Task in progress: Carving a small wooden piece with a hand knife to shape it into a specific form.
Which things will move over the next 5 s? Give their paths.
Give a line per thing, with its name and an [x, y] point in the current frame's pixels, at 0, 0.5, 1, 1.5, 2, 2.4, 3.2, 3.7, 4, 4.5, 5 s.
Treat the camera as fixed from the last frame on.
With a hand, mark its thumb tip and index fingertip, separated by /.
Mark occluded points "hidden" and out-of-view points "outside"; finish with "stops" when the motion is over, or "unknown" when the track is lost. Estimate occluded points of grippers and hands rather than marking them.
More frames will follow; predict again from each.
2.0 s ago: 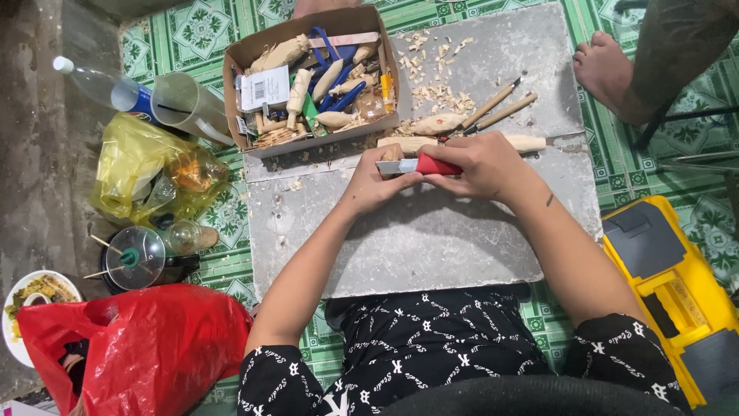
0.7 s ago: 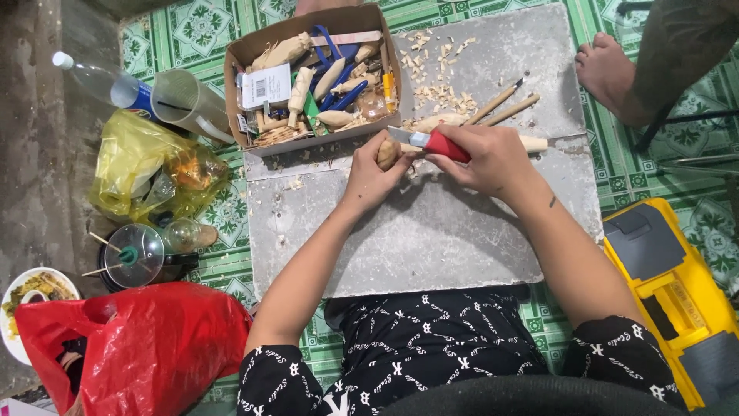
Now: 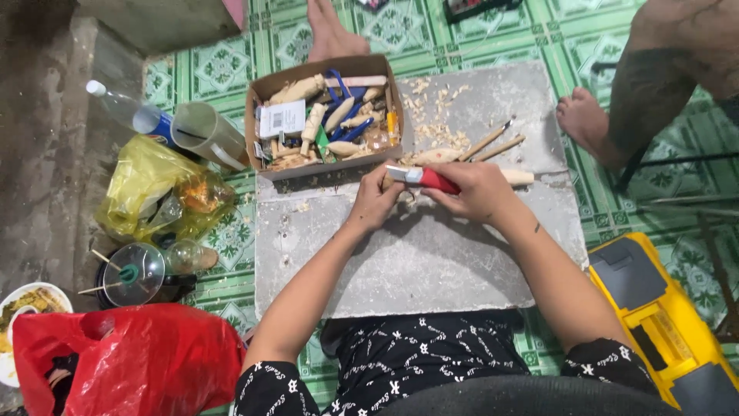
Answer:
left hand: [410, 182]/[401, 187] [409, 180]/[394, 193] [413, 181]/[396, 193] [412, 187]/[405, 188] [414, 189]/[410, 183] [414, 185]/[410, 180] [421, 190]/[407, 182] [424, 190]/[406, 183] [425, 185]/[399, 192] [424, 190]/[407, 184] [427, 192]/[400, 190]

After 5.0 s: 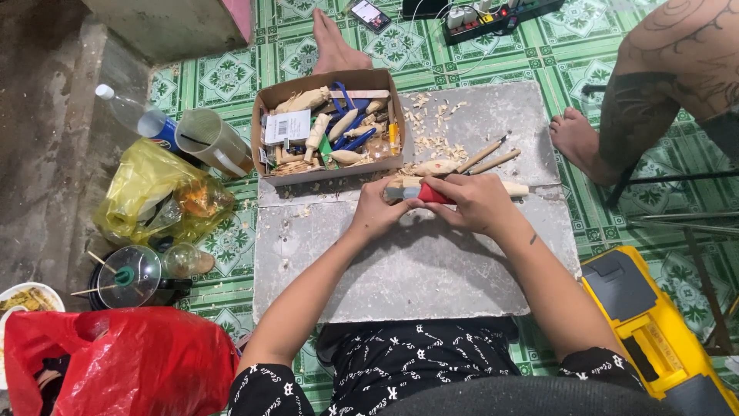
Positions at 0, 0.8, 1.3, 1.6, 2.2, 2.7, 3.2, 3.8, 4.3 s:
red-handled carving knife: [423, 193] [424, 184] [422, 184] [422, 184] [427, 180] [425, 181] [431, 181] [432, 180] [438, 177]
small wooden carving piece: [391, 190] [387, 187] [386, 187] [387, 187] [393, 187] [392, 191] [400, 191] [412, 194] [412, 193]
left hand: [428, 202]/[402, 200] [426, 191]/[397, 199] [426, 187]/[398, 194] [420, 187]/[395, 202] [411, 184]/[396, 198] [399, 173]/[408, 198] [412, 194]/[414, 196] [420, 200]/[423, 190] [423, 205]/[426, 181]

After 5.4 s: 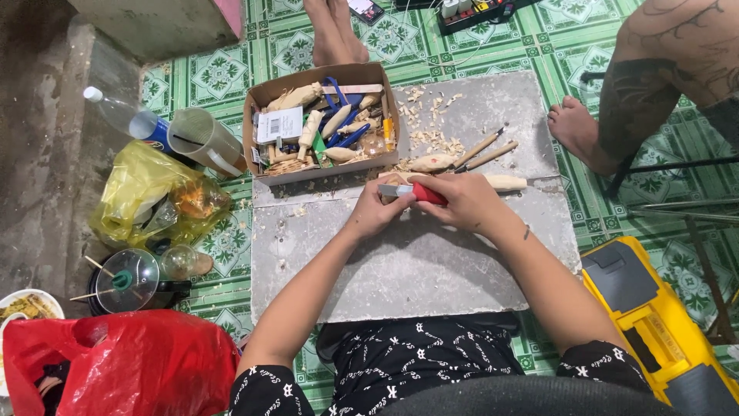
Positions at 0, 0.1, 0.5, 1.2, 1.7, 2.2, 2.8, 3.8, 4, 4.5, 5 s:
small wooden carving piece: [390, 188] [390, 189] [385, 188] [385, 187] [385, 187] [379, 183] [387, 194] [381, 200] [382, 205] [383, 206] [379, 202]
left hand: [417, 194]/[407, 202] [420, 200]/[404, 205] [420, 197]/[394, 206] [416, 191]/[399, 193] [419, 197]/[390, 202] [411, 183]/[393, 190] [424, 199]/[402, 201] [410, 201]/[395, 205] [411, 205]/[398, 211] [414, 211]/[400, 207] [420, 203]/[387, 214]
right hand: [419, 204]/[414, 181] [420, 202]/[415, 180] [422, 198]/[420, 176] [420, 198]/[420, 176] [418, 197]/[418, 176] [419, 190]/[422, 168] [420, 202]/[414, 180] [416, 210]/[413, 186] [416, 214]/[412, 190] [413, 215]/[411, 192] [415, 205]/[413, 181]

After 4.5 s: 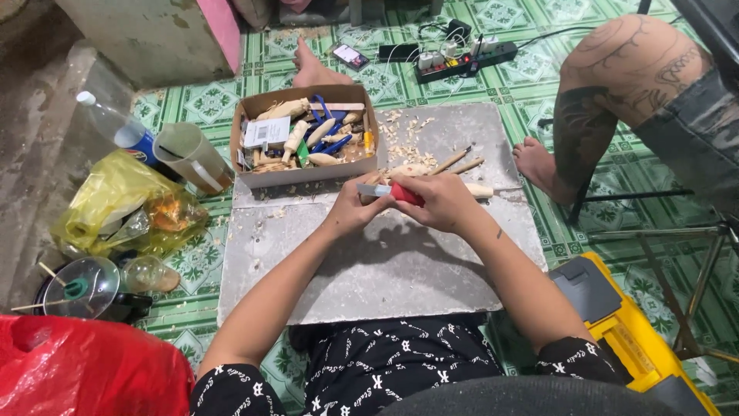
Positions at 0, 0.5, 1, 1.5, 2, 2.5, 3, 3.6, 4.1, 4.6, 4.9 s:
red-handled carving knife: [394, 191] [399, 184] [399, 181] [396, 188] [397, 182] [404, 169] [397, 179] [394, 187] [395, 184] [398, 179] [394, 186]
small wooden carving piece: [369, 193] [366, 187] [367, 185] [369, 191] [368, 185] [374, 178] [374, 187] [371, 188] [369, 187] [366, 183] [368, 189]
left hand: [398, 196]/[385, 195] [403, 188]/[372, 200] [398, 181]/[379, 189] [402, 194]/[389, 195] [400, 189]/[374, 199] [384, 175]/[384, 184] [387, 188]/[389, 188] [393, 193]/[384, 194] [402, 188]/[377, 196] [396, 183]/[374, 194] [401, 192]/[382, 200]
right hand: [397, 203]/[395, 183] [399, 194]/[397, 172] [399, 194]/[399, 171] [397, 201]/[395, 179] [399, 193]/[397, 172] [403, 181]/[402, 160] [397, 192]/[397, 173] [397, 200]/[396, 183] [397, 196]/[398, 175] [400, 191]/[401, 169] [397, 199]/[396, 179]

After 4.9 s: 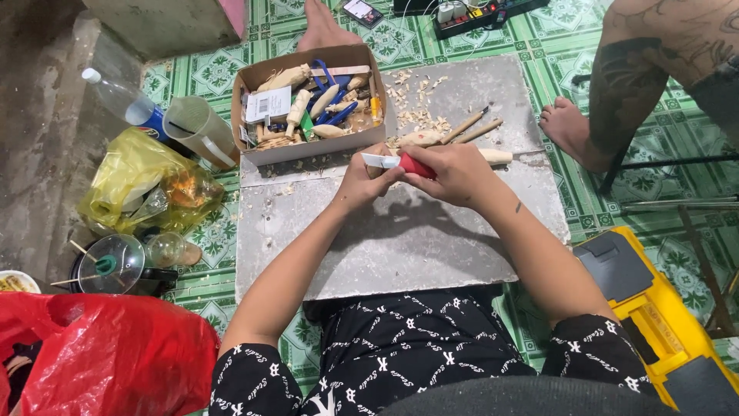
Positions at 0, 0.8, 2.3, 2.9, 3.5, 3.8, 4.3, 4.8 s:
red-handled carving knife: [403, 162] [408, 153] [406, 158] [413, 144] [411, 147] [411, 147] [411, 147] [403, 162]
left hand: [410, 168]/[391, 177] [406, 158]/[379, 178] [408, 162]/[388, 174] [391, 151]/[391, 144] [390, 152]/[388, 138] [388, 150]/[386, 136] [383, 145]/[388, 145] [400, 160]/[392, 160]
right hand: [406, 177]/[405, 154] [408, 165]/[411, 145] [408, 170]/[409, 149] [412, 160]/[419, 138] [412, 162]/[416, 142] [412, 161]/[416, 143] [412, 161]/[416, 144] [408, 176]/[406, 154]

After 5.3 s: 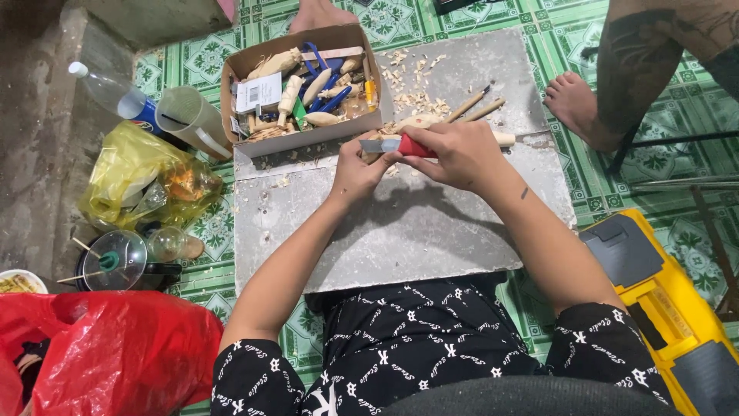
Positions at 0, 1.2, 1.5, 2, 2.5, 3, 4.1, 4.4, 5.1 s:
small wooden carving piece: [371, 150] [370, 154] [369, 151] [364, 149] [359, 144] [374, 154] [356, 142] [370, 153] [367, 152]
left hand: [406, 150]/[383, 162] [410, 156]/[383, 165] [411, 157]/[381, 165] [413, 151]/[384, 160] [406, 143]/[373, 156] [407, 160]/[391, 166] [395, 145]/[368, 156] [405, 154]/[381, 161] [405, 153]/[374, 164]

